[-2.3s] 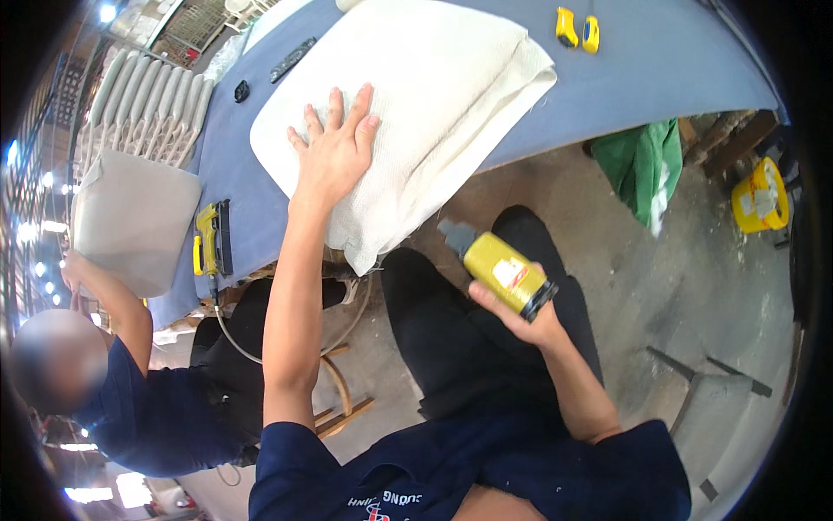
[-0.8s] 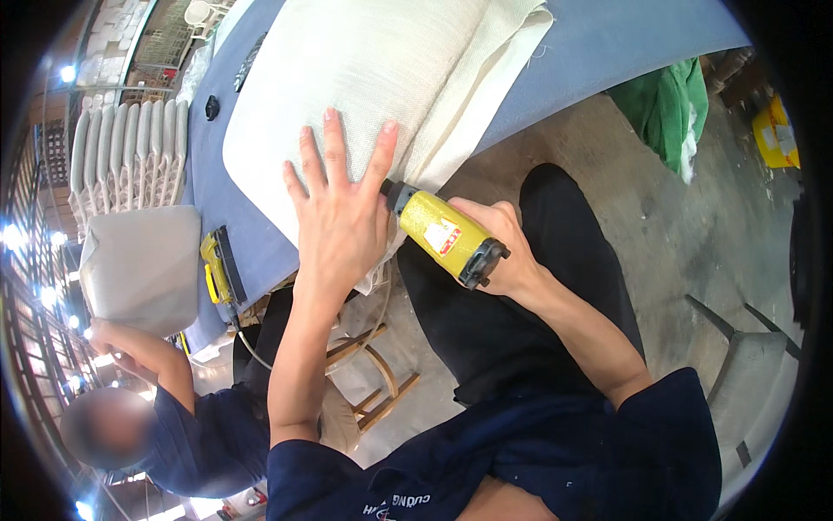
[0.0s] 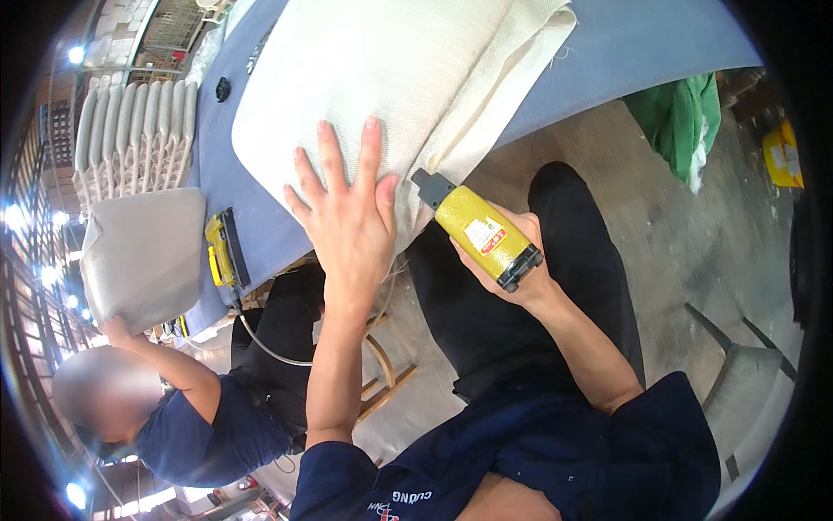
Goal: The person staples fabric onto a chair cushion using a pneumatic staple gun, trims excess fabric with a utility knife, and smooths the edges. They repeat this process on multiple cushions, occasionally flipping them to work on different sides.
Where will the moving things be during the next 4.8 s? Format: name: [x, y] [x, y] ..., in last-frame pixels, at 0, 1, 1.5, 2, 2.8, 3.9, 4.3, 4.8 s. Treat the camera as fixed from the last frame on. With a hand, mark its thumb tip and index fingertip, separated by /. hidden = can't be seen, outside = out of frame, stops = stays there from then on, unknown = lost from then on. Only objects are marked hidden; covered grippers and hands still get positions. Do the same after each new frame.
yellow pneumatic staple gun: [479, 232] [453, 214] [468, 225] [433, 248] [469, 214] [471, 241] [472, 262] [460, 269]
left hand: [385, 171]/[368, 121] [353, 182]/[355, 125] [379, 189]/[360, 141] [365, 212]/[374, 145] [359, 192]/[343, 145] [328, 191]/[312, 152] [368, 221]/[351, 172] [370, 236]/[362, 174]
right hand: [458, 241]/[459, 216] [453, 246]/[456, 199] [453, 242]/[456, 212] [431, 273]/[437, 242] [447, 242]/[451, 210] [446, 276]/[448, 240] [433, 278]/[430, 257] [425, 288]/[425, 263]

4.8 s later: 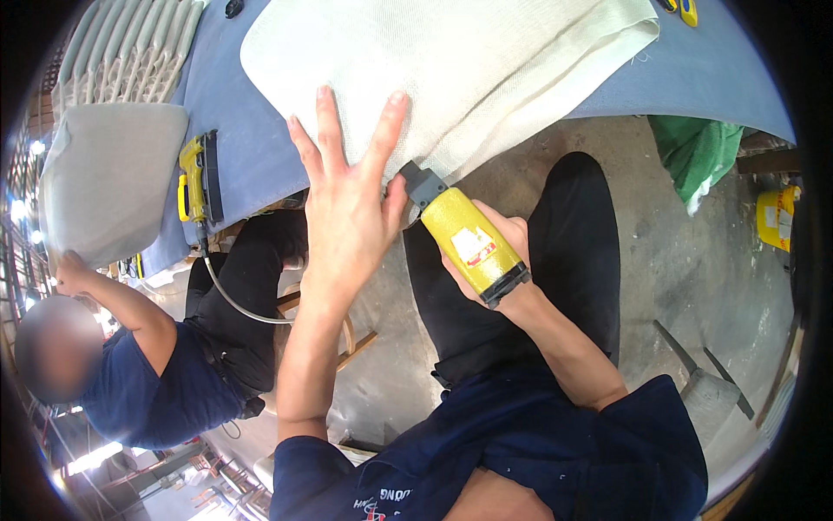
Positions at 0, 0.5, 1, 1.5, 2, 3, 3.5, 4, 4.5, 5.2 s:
white fabric chair cushion: [436, 65] [436, 65] [436, 65] [405, 13] [341, 150] [323, 145] [319, 131] [334, 128] [409, 68] [471, 39]
yellow pneumatic staple gun: [466, 238] [451, 234] [508, 201] hidden hidden hidden hidden hidden hidden hidden
yellow utility knife: [669, 4] [669, 4] [669, 4] [669, 4] outside [220, 397] [239, 369] [193, 309] outside hidden
left hand: [388, 181]/[409, 103] [376, 186]/[376, 90] [395, 197]/[337, 115] [445, 127]/[492, 153] [358, 309]/[404, 311] [337, 273]/[350, 291] [336, 284]/[349, 295] [337, 306]/[317, 278] [330, 258]/[279, 226] [426, 243]/[342, 196]
right hand: [441, 252]/[447, 223] [437, 260]/[439, 224] [482, 237]/[489, 202] unknown

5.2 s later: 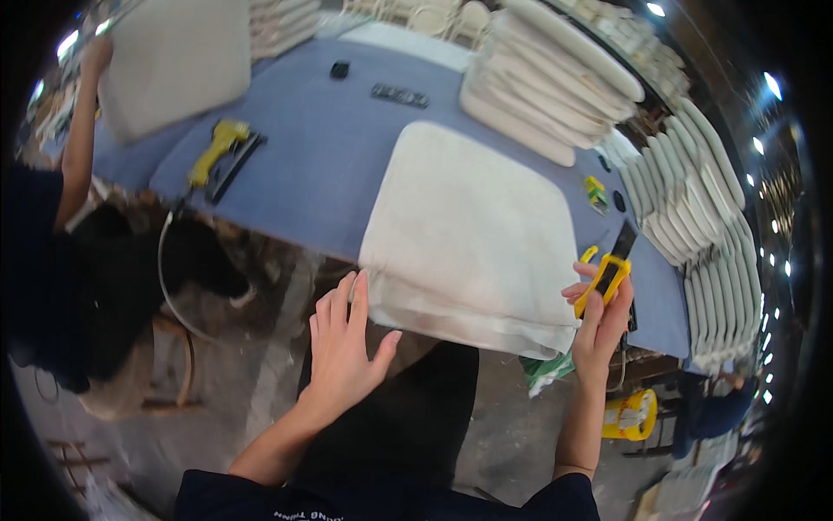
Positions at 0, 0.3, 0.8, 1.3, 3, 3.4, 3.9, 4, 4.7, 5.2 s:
yellow utility knife: [607, 279] [506, 299] [432, 269] [410, 274] [438, 287] [426, 289] [437, 297] [450, 298] [531, 322] [409, 262]
white fabric strip: hidden hidden hidden hidden hidden [382, 301] [401, 317] [407, 322] [340, 258] [363, 266]
left hand: [390, 330]/[370, 270] [374, 325]/[378, 300] [383, 269]/[383, 289] [376, 284]/[367, 294] [374, 307]/[360, 325] [375, 310]/[359, 325] [399, 339]/[378, 352] [393, 339]/[374, 353] [303, 240]/[325, 255] [367, 273]/[360, 282]
right hand: [595, 286]/[606, 259] [507, 315]/[503, 283] [446, 287]/[424, 253] [436, 289]/[402, 262] [466, 307]/[434, 280] [455, 307]/[413, 278] [473, 318]/[436, 288] [482, 320]/[447, 290] [540, 343]/[528, 295] [435, 277]/[402, 252]

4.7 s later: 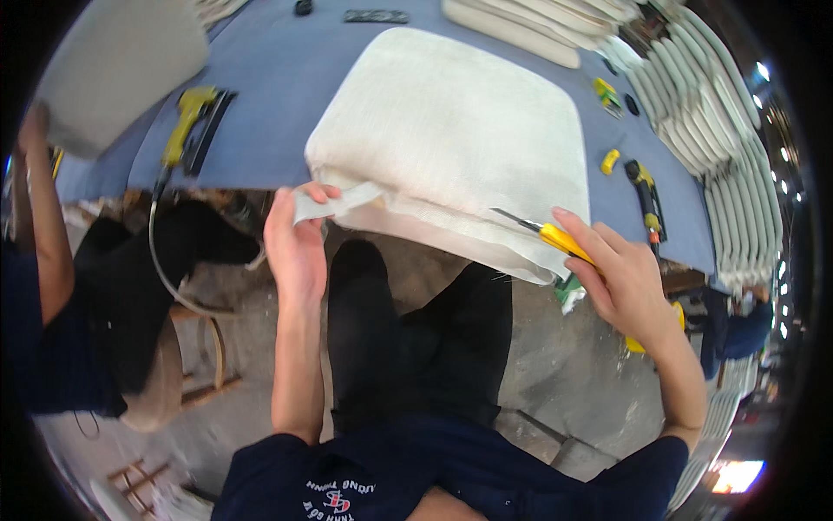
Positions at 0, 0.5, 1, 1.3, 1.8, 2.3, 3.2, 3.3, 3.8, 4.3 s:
yellow utility knife: [560, 240] [410, 191] [415, 183] [433, 184] [432, 203] [448, 204] [412, 249] [426, 246] [418, 227] [417, 223]
yellow and blue screwdriver: [610, 159] [610, 159] [610, 159] [610, 159] [610, 159] [610, 159] [620, 161] [621, 162] [551, 262] [514, 296]
white fabric strip: [336, 202] [365, 205] [367, 205] [375, 215] [392, 233] [398, 234] hidden hidden hidden hidden
left hand: [291, 192]/[320, 203] [371, 211]/[366, 222] [364, 206]/[364, 209] [365, 219]/[366, 225] [385, 236]/[383, 248] [390, 241]/[390, 252] [425, 277]/[441, 262] [420, 271]/[439, 261] [416, 247]/[427, 251] [415, 241]/[426, 251]
right hand: [572, 263]/[553, 210] [445, 201]/[402, 180] [441, 199]/[394, 179] [449, 208]/[402, 185] [468, 220]/[422, 193] [473, 229]/[419, 202] [587, 141]/[602, 129] [598, 151]/[608, 147] [550, 291]/[562, 262] [513, 311]/[518, 292]

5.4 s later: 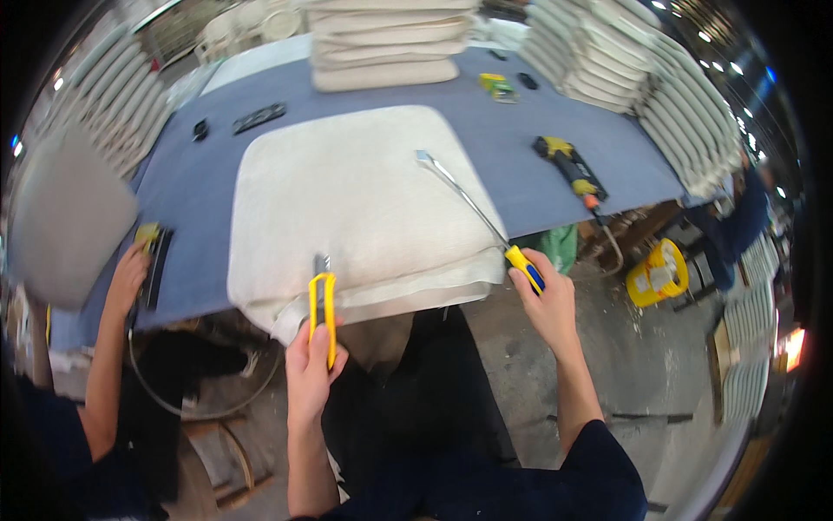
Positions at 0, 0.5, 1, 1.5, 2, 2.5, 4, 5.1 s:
yellow utility knife: [323, 307] [302, 344] [314, 376] [324, 370] [378, 353] [398, 354] [340, 285] [381, 274]
yellow and blue screwdriver: [514, 257] [545, 188] [555, 191] stops
white fabric strip: hidden hidden hidden hidden hidden hidden [321, 304] [346, 316]
small metal blade piece: hidden hidden hidden [509, 105] [560, 381] [601, 341] hidden hidden
left hand: [321, 323]/[341, 322] [295, 353]/[311, 347] [317, 390]/[326, 382] [332, 388]/[339, 375] [371, 361]/[375, 353] [393, 368]/[397, 360] [329, 302]/[323, 316] [359, 334]/[356, 357]
right hand: [516, 271]/[526, 254] [544, 201]/[553, 190] [487, 141]/[492, 136] [499, 107]/[500, 109] [565, 388]/[562, 389] [606, 341]/[599, 344] [391, 286]/[330, 277] [421, 275]/[362, 277]

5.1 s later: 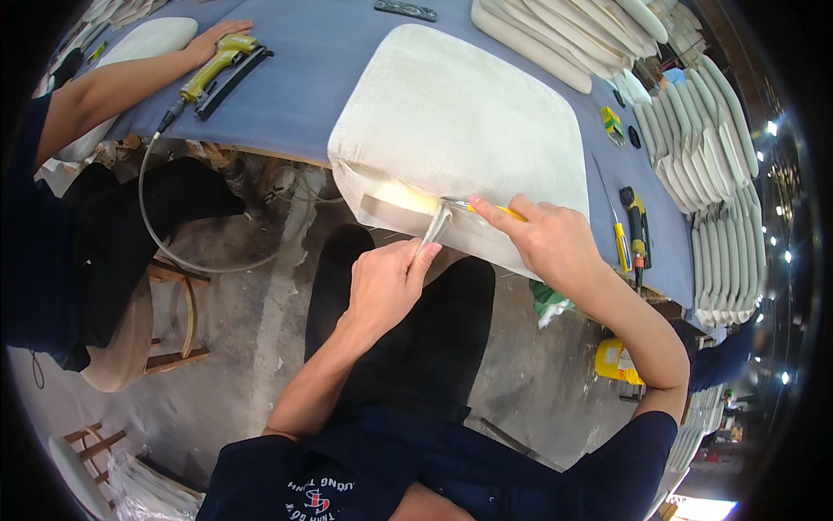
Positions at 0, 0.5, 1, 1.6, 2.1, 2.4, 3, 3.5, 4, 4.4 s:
yellow utility knife: [492, 210] [525, 230] [590, 253] [580, 271] [571, 285] [599, 246] [631, 200] [622, 216] stops
white fabric strip: [435, 228] [483, 291] [550, 365] [452, 317] [149, 293] [234, 327] [379, 291] [470, 350] [520, 342] [443, 338]
left hand: [442, 252]/[416, 273] [486, 340]/[459, 348] [504, 477]/[486, 452] [350, 368]/[320, 376] [134, 303]/[139, 299] [214, 305]/[236, 321] [372, 314]/[389, 301] [458, 380]/[480, 366] [343, 302]/[349, 272] [412, 317]/[425, 308]
right hand: [520, 231]/[476, 201] [553, 249]/[518, 221] [610, 267]/[592, 245] [589, 291]/[586, 262] [570, 296]/[578, 274] [602, 253]/[614, 232] [627, 213]/[636, 195] [463, 370]/[460, 349] [524, 343]/[526, 345] [455, 350]/[446, 351]

